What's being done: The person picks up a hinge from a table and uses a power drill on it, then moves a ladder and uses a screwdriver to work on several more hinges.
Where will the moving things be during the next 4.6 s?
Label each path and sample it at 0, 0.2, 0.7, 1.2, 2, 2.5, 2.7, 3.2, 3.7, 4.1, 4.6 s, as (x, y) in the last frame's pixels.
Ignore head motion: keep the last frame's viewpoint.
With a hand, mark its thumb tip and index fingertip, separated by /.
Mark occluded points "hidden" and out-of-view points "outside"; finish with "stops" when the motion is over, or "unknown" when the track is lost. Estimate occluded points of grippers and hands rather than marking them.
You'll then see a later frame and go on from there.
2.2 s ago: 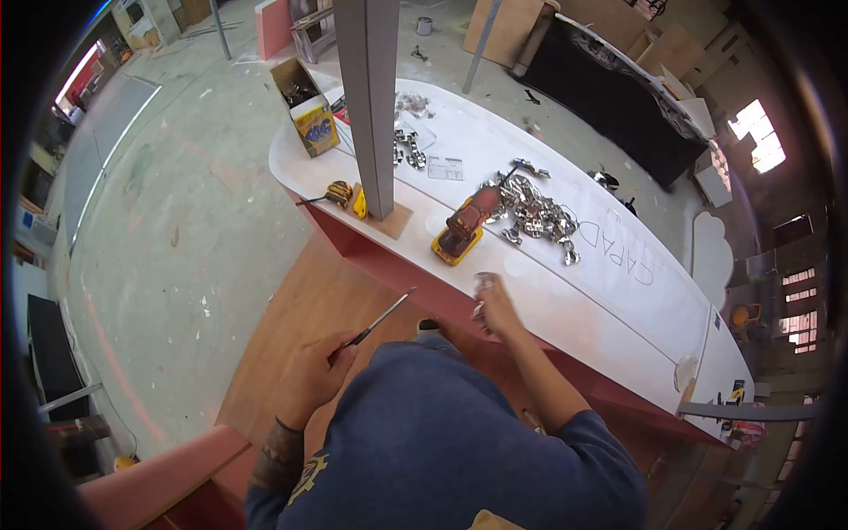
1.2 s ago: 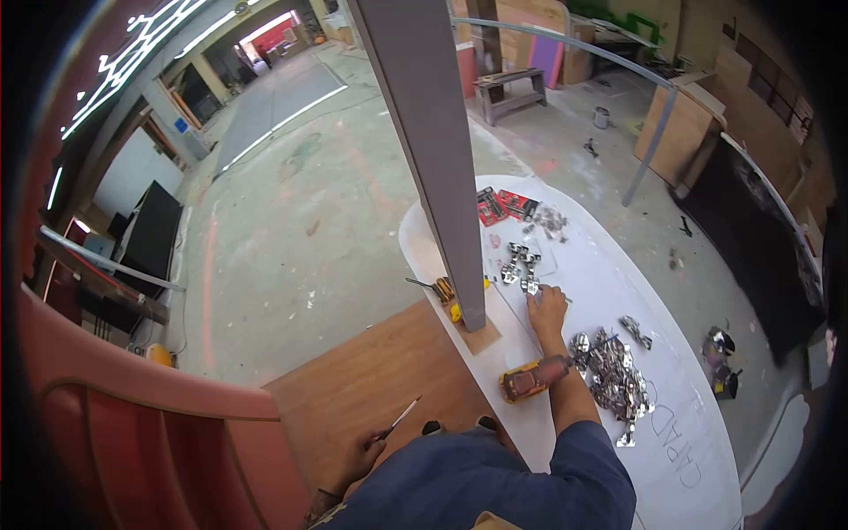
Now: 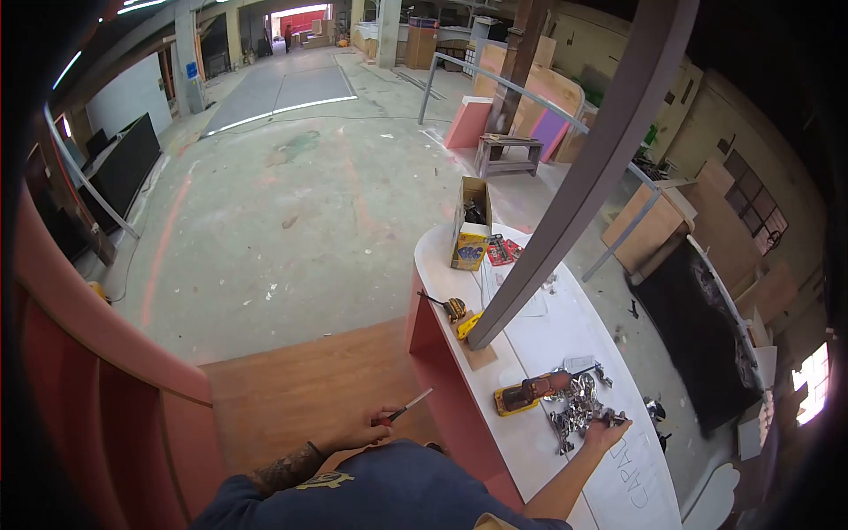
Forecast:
red-handled screwdriver: (399, 412) (390, 412) (388, 437) (385, 439) (390, 430) (382, 437) (381, 431) (363, 425) (362, 423) (360, 422) (356, 419)
silver cabinet hinge: (611, 419) (576, 447) (476, 446) (456, 447) (454, 442) (450, 447) (454, 436) (437, 429) (436, 427) (434, 428) (428, 427)
left hand: (389, 433)/(399, 414) (374, 440)/(387, 413) (363, 446)/(386, 431) (356, 451)/(380, 436) (356, 440)/(380, 431) (357, 445)/(377, 436) (354, 436)/(374, 434) (340, 430)/(354, 426) (337, 425)/(351, 422) (335, 426)/(349, 425) (328, 429)/(340, 421)
right hand: (630, 419)/(619, 410) (598, 436)/(590, 430) (489, 427)/(474, 420) (467, 423)/(454, 422) (461, 421)/(453, 420) (454, 429)/(442, 428) (460, 415)/(450, 412) (445, 406)/(437, 404) (444, 405)/(436, 403) (442, 407)/(435, 405) (434, 408)/(427, 407)

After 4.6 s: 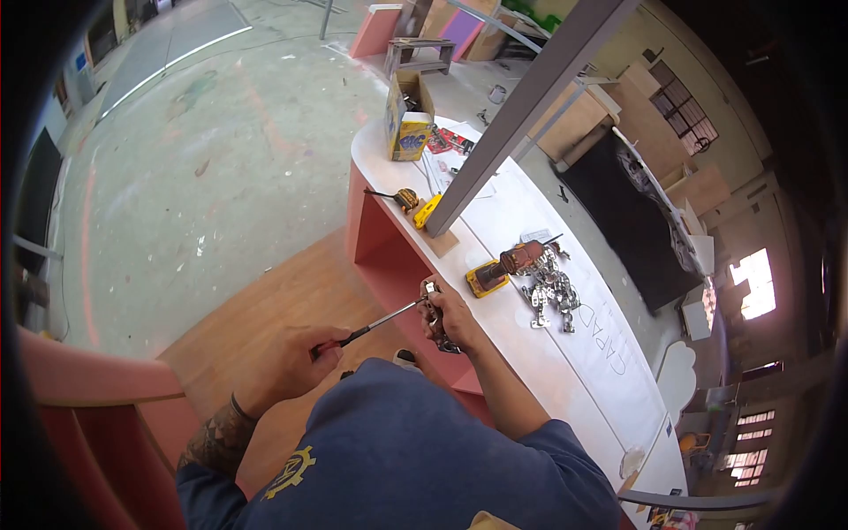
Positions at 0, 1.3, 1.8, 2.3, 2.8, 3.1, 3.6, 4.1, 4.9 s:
red-handled screwdriver: (362, 331) (362, 329) (369, 331) (371, 339) (379, 345) (375, 345) (387, 365) stops
silver cabinet hinge: (436, 317) (439, 313) (445, 313) (443, 329) (449, 334) (447, 341) (449, 357) (456, 350) (449, 363)
left hand: (336, 354)/(345, 340) (337, 343)/(353, 336) (349, 348)/(364, 335) (353, 358)/(367, 338) (357, 344)/(378, 342) (362, 335)/(377, 340) (366, 381)/(377, 369) (374, 363)/(387, 359) (376, 378)/(387, 366)
right hand: (433, 296)/(425, 297) (437, 290)/(429, 290) (444, 289)/(436, 288) (444, 307)/(432, 309) (453, 309)/(437, 309) (451, 309)/(433, 315) (448, 331)/(434, 339) (459, 327)/(446, 331) (452, 340)/(440, 345)

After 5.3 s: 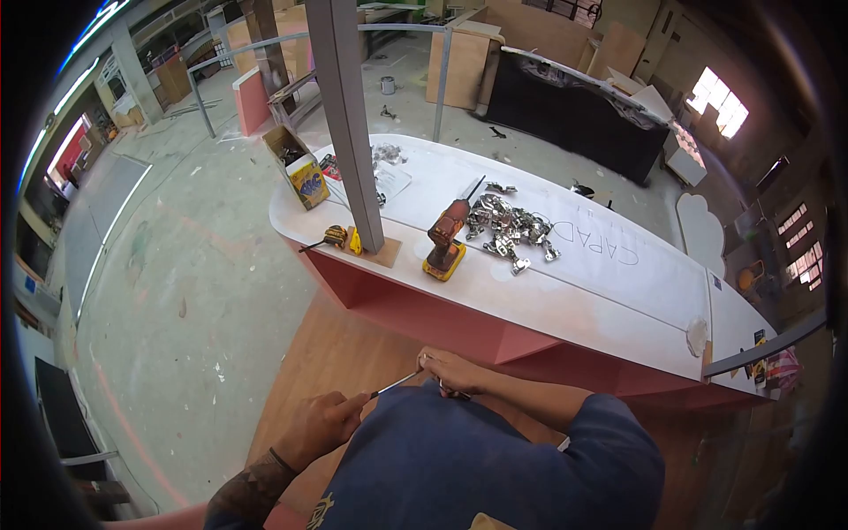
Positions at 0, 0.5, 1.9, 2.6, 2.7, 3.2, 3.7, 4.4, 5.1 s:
red-handled screwdriver: (374, 395) (379, 387) (368, 361) (378, 385) (374, 387) (361, 362) (343, 318) (379, 345) (363, 361)
silver cabinet hinge: (439, 380) (442, 360) hidden hidden hidden hidden hidden hidden hidden
silver cabinet hinge: (380, 197) (380, 197) (380, 197) (377, 197) (381, 197) (444, 197) (502, 238) (466, 307) (439, 319)
left hand: (359, 408)/(366, 388) (368, 403)/(374, 385) (377, 376)/(365, 369) (389, 398)/(373, 395) (381, 403)/(368, 397) (370, 383)/(353, 371) (361, 351)/(354, 332) (364, 373)/(365, 348) (354, 387)/(355, 363)
right hand: (424, 357)/(419, 367) (432, 335)/(425, 346) (421, 219)/(416, 212) (390, 209)/(386, 201) (398, 207)/(398, 199) (457, 185)/(453, 188) (518, 218)/(505, 213) (464, 278)/(444, 284) (430, 289)/(415, 302)

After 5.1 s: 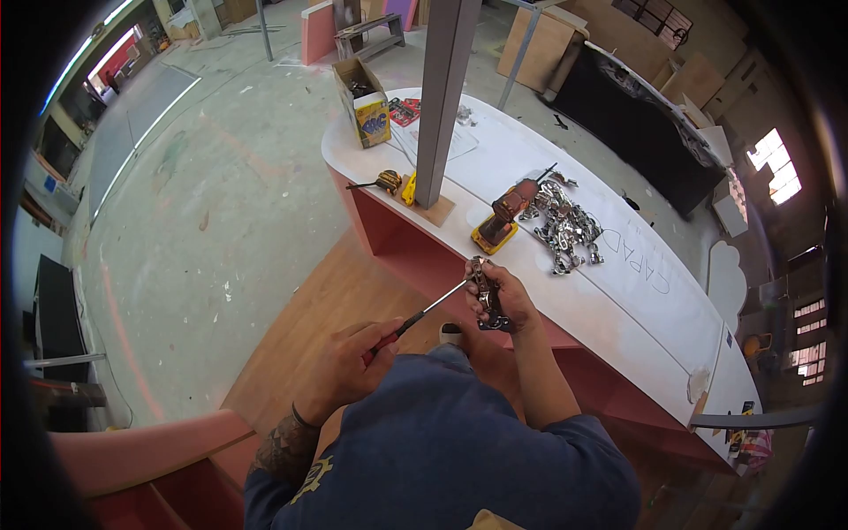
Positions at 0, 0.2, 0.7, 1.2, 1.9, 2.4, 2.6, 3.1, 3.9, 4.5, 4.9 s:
red-handled screwdriver: (409, 322) (412, 319) (406, 318) (398, 321) (391, 337) (391, 344) (390, 346) (385, 346) (370, 362) (375, 354) (388, 361)
silver cabinet hinge: (488, 294) (486, 292) (480, 283) (467, 296) (464, 304) (463, 315) (462, 317) (459, 321) (448, 342) (458, 332) (456, 343)
left hand: (393, 347)/(400, 323) (393, 345)/(400, 320) (379, 332)/(403, 324) (376, 344)/(386, 324) (361, 343)/(381, 348) (369, 350)/(379, 358) (363, 349)/(375, 362) (376, 366)/(375, 352) (363, 373)/(370, 353) (369, 369)/(376, 347) (375, 380)/(386, 363)
right hand: (487, 262)/(469, 271) (485, 261)/(468, 270) (478, 261)/(469, 266) (467, 270)/(458, 279) (467, 279)/(455, 286) (472, 280)/(447, 283) (469, 282)/(444, 285) (457, 291)/(445, 297) (442, 312)/(435, 316) (453, 298)/(446, 303) (454, 314)/(450, 323)

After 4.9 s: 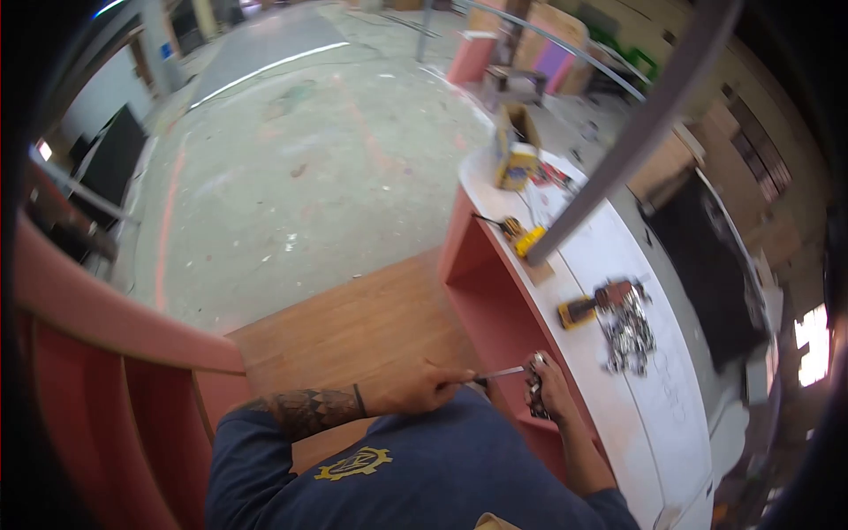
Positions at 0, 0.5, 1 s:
red-handled screwdriver: (473, 378) (485, 381) (548, 373)
silver cabinet hinge: (535, 386) (540, 393) (583, 387)
left hand: (453, 389)/(469, 379) (468, 388)/(482, 379) (536, 379)/(546, 369)
right hand: (538, 363)/(530, 368) (544, 373)/(537, 376) (592, 368)/(581, 372)

